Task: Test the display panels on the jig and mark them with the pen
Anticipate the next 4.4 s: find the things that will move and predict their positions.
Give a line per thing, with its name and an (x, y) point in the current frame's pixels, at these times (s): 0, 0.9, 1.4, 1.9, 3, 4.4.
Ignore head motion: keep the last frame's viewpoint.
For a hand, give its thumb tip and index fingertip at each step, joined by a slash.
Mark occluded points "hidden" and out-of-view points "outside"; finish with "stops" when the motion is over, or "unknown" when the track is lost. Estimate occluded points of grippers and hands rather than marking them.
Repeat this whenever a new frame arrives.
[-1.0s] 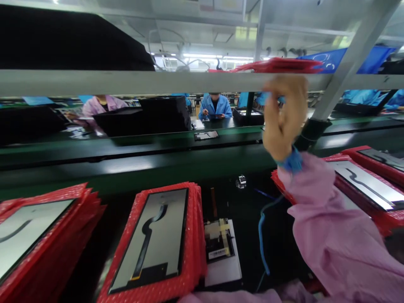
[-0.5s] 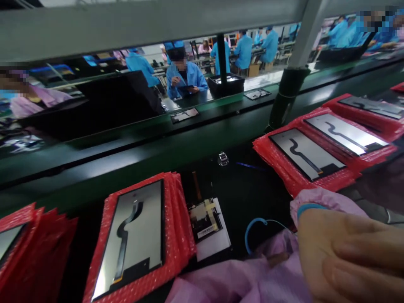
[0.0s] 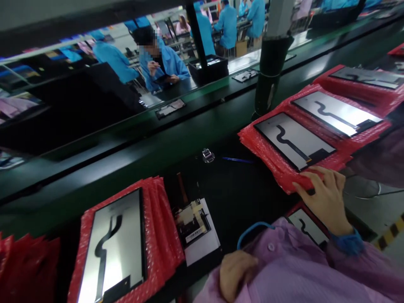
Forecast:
display panel with ribbon cable: (293, 141) (264, 184) (243, 193) (241, 191) (239, 187) (239, 187)
red bubble-wrap sleeve: (293, 145) (254, 194) (238, 199) (238, 197) (237, 192) (237, 192)
blue pen: (238, 160) hidden hidden hidden (302, 186) (373, 149)
left hand: (251, 261)/(257, 259) (253, 212)/(246, 208) (239, 218)/(234, 219) (238, 214)/(233, 217) (243, 234)/(248, 233) (240, 228)/(243, 230)
right hand: (295, 180)/(299, 173) (313, 200)/(304, 196) (245, 159)/(242, 158) unknown

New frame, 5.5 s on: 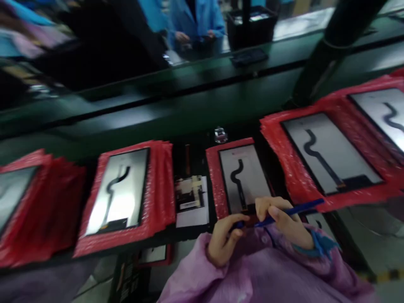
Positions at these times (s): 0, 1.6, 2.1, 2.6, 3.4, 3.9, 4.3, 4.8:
blue pen: (287, 212) (251, 134) (255, 141) (259, 147) stops
orange jig flex cable: (187, 159) (187, 159) (187, 159) hidden hidden (177, 155) (189, 155) (208, 173)
right hand: (270, 207)/(263, 224) (247, 141)/(244, 132) (242, 146)/(241, 141) (235, 156)/(234, 152) (233, 188)/(233, 162) (223, 181)/(222, 153) unknown

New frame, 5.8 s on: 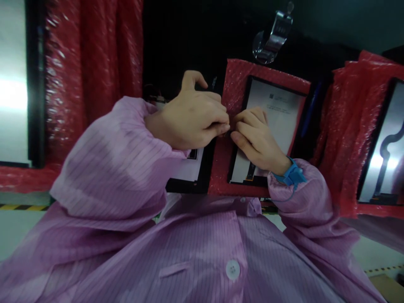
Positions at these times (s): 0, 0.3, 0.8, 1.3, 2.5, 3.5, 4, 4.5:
display panel with ribbon cable: (268, 133) (268, 133) (268, 133) (268, 133) (270, 143) (206, 131) (243, 92) (234, 99)
orange jig flex cable: (227, 129) (228, 129) (229, 132) (213, 123) (200, 118) hidden hidden hidden
left hand: (229, 131)/(220, 132) (226, 125)/(218, 135) (231, 132)/(220, 137) (207, 107)/(206, 111) (229, 183)/(234, 163) (163, 133)/(187, 134) (171, 112)/(186, 115) (170, 122)/(184, 115)
right hand: (230, 133)/(233, 140) (230, 131)/(231, 139) (227, 140)/(230, 139) (268, 135)/(248, 116) (300, 190)/(299, 167) (236, 178)/(242, 144) (236, 172)/(263, 126) unknown

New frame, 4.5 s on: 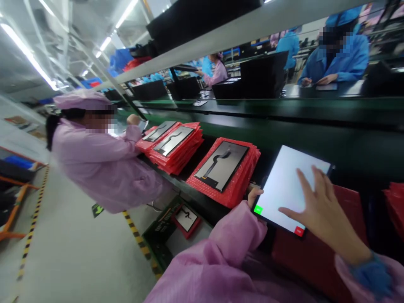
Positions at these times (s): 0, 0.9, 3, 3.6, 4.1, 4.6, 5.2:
display panel with ribbon cable: (291, 190) (284, 189) (284, 191) (278, 187) (281, 188) (295, 200) (308, 213)
clear protective film: hidden hidden (325, 168) (306, 200) (332, 221) hidden hidden
left hand: (260, 192)/(265, 191) (258, 188)/(275, 184) (257, 192)/(261, 186) (251, 180)/(263, 183) (251, 185)/(253, 181) (276, 199)/(284, 198) (260, 213)/(262, 207)
right hand: (278, 205)/(297, 170) (321, 200)/(315, 182) (337, 168)/(344, 180) (350, 197)/(338, 205) (359, 185)/(351, 188) (320, 162)/(323, 153) (323, 173)/(329, 168)

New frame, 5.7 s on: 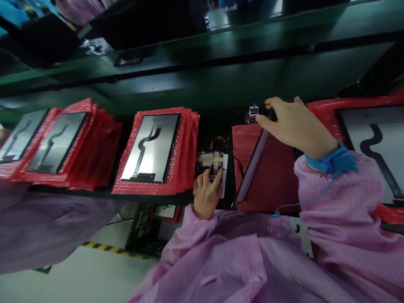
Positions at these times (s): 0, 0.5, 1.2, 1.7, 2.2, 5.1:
display panel with ribbon cable: (254, 158) (280, 172) (265, 161) (156, 143) stops
orange jig flex cable: hidden hidden (221, 148) (227, 156) (227, 156) (215, 134)
left hand: (217, 182)/(221, 170) (242, 197)/(244, 182) (231, 185)/(237, 180) (224, 153)/(225, 159) (226, 157)/(226, 163) (182, 173)/(184, 166)
right hand: (256, 116)/(262, 108) (299, 120)/(307, 94) (275, 129)/(275, 119) (235, 158)/(235, 161) (231, 160)/(233, 162) (256, 151)/(251, 147)

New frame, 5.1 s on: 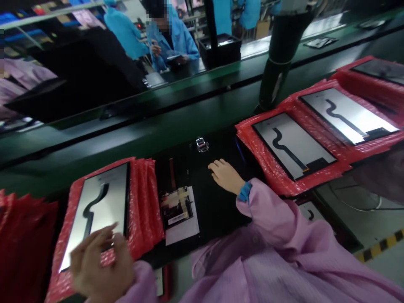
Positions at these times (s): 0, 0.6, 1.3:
display panel with ribbon cable: (293, 145) (291, 149) (228, 186)
red bubble-wrap sleeve: (292, 148) (291, 153) (225, 191)
left hand: (139, 229)/(138, 220) (262, 183)/(262, 178) (224, 204)/(221, 196)
right hand: (212, 173)/(209, 171) (293, 188)/(283, 185) (239, 218)/(244, 190)

